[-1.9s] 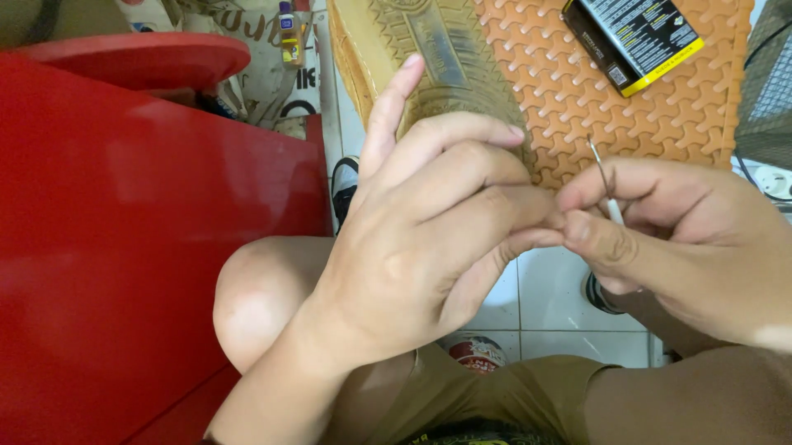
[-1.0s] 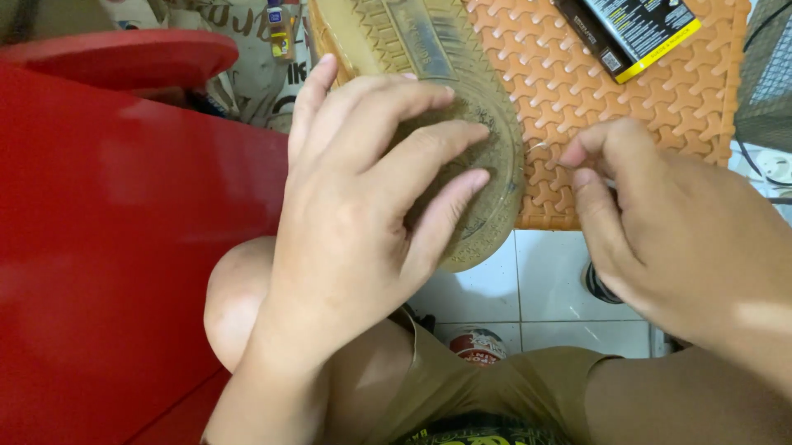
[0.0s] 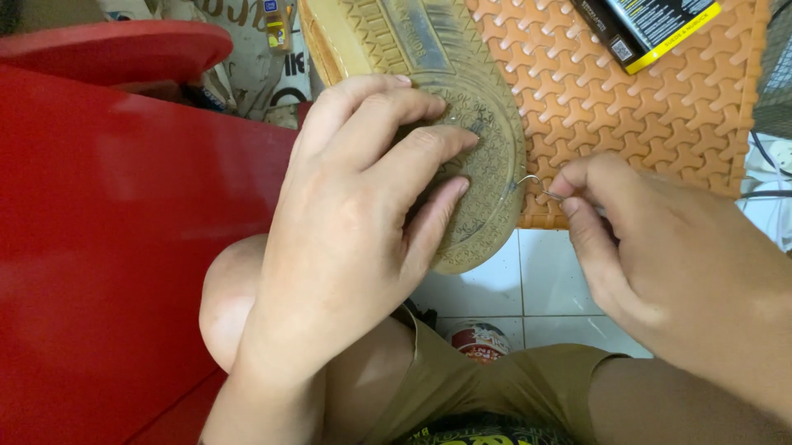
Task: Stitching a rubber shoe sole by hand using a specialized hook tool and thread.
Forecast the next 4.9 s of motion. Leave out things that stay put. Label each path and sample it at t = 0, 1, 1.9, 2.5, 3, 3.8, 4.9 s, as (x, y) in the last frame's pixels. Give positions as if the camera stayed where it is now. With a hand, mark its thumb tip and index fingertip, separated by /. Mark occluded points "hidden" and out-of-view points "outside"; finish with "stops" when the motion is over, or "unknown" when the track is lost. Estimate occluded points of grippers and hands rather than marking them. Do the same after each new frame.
white-handled metal hook tool: (599, 215) (598, 230) (573, 278) (585, 263) (595, 266) (605, 242) (609, 242)
left hand: (462, 170)/(468, 138) (463, 175)/(464, 137) (450, 171)/(458, 137) (446, 172)/(453, 138) stops
right hand: (572, 214)/(567, 191) (567, 226)/(567, 198) (535, 230)/(525, 235) (552, 232)/(535, 229) (552, 235)/(533, 237) (555, 222)/(538, 225) (562, 219)/(549, 220)

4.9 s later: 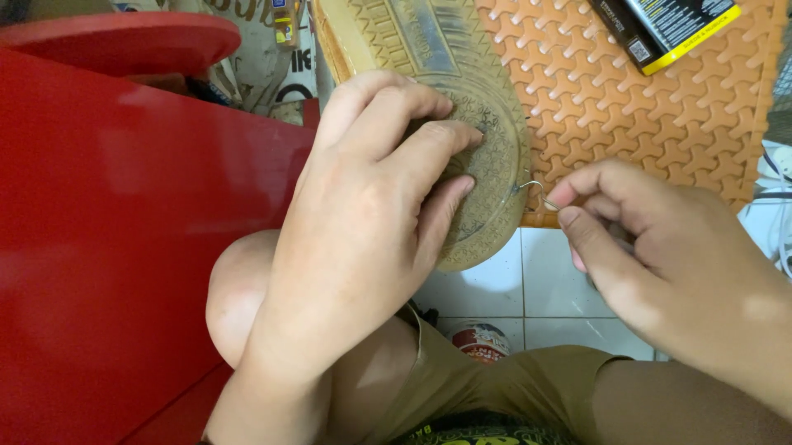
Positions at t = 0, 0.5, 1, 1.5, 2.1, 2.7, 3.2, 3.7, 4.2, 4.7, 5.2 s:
white-handled metal hook tool: (619, 242) (612, 242) (618, 239) (615, 238) (610, 246) (628, 240) (652, 230) (614, 220) (601, 244) (602, 227) (601, 232)
left hand: (467, 169)/(471, 135) (466, 167)/(472, 136) (466, 167)/(472, 136) (468, 168)/(472, 139) (467, 169)/(473, 138) (543, 219)/(517, 166) (459, 117)/(439, 135) (428, 97)/(396, 141) (438, 127)/(431, 98) (444, 134)/(441, 125) (456, 146)/(457, 113)
right hand: (573, 218)/(559, 220) (562, 218)/(542, 230) (569, 215)/(554, 227) (566, 219)/(551, 226) (560, 229)/(545, 245) (572, 217)/(559, 223) (614, 193)/(598, 175) (573, 216)/(564, 188) (559, 243)/(539, 225) (562, 220)/(545, 203) (571, 233)/(547, 230)

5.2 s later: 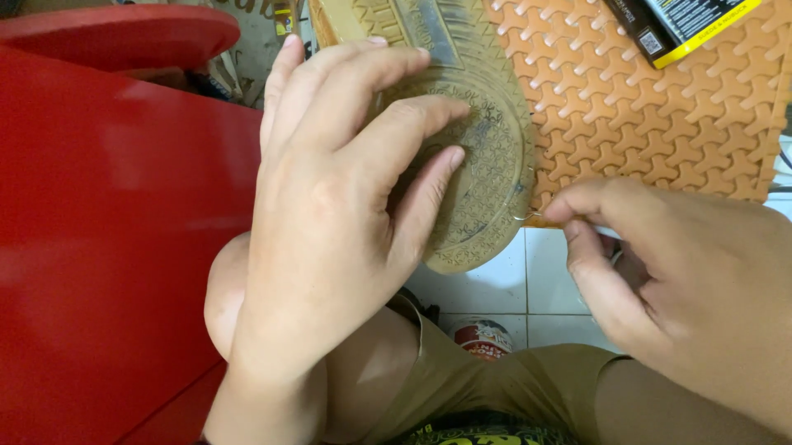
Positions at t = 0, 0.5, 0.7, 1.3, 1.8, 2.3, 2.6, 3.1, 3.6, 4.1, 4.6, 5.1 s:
white-handled metal hook tool: (608, 232) (590, 266) (588, 265) (593, 270) (594, 268) (594, 268) (595, 271) (621, 211) stops
left hand: (457, 145)/(458, 110) (463, 148)/(461, 110) (463, 148)/(461, 111) (462, 151)/(460, 114) (464, 153)/(459, 112) (465, 154)/(460, 114) stops
right hand: (577, 233)/(552, 229) (557, 253)/(531, 231) (556, 249)/(532, 230) (558, 241)/(531, 228) (561, 245)/(533, 231) (558, 244)/(530, 229) (561, 251)/(531, 229) (592, 210)/(564, 187) (587, 211)/(560, 198) (589, 210)/(560, 190) (588, 205)/(561, 187) (587, 212)/(558, 193)

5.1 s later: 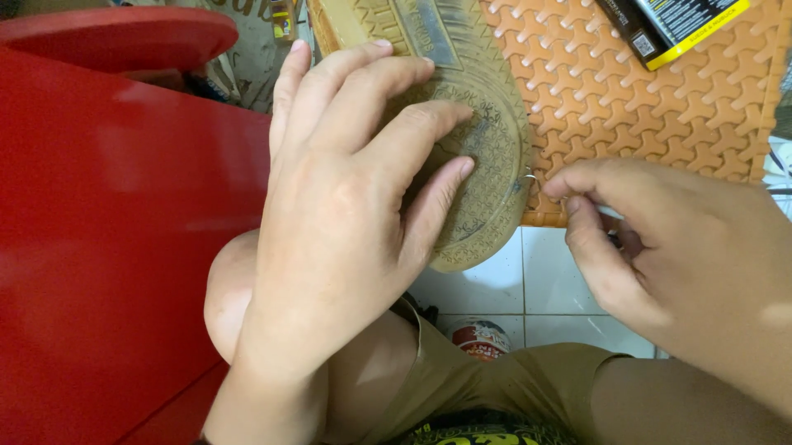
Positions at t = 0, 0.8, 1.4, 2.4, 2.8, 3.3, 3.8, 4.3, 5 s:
white-handled metal hook tool: (610, 211) (622, 219) (603, 209) (610, 212) (611, 236) (594, 248) (617, 241) (623, 220) (598, 215)
left hand: (467, 157)/(460, 115) (467, 165)/(458, 120) (470, 165)/(461, 120) (513, 194)/(491, 190) (505, 202)/(498, 183) (508, 200)/(497, 181) (536, 190)/(516, 194) (343, 55)/(346, 71) (429, 131)/(402, 79)
right hand: (582, 211)/(554, 193) (577, 209)/(552, 198) (562, 214)/(557, 198) (564, 207)/(557, 182) (549, 213)/(539, 200) (543, 215)/(535, 207) (553, 215)/(548, 205) (571, 204)/(563, 180) (558, 216)/(543, 179)

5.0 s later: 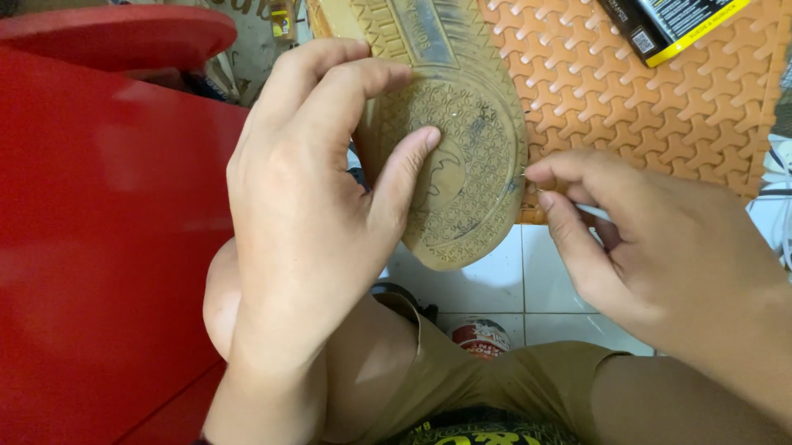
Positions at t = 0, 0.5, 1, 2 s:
white-handled metal hook tool: (598, 213) (597, 213) (583, 220) (616, 173)
right hand: (558, 214)/(542, 176) (560, 215)/(540, 182) (526, 193)/(546, 180) (568, 165)/(558, 157)

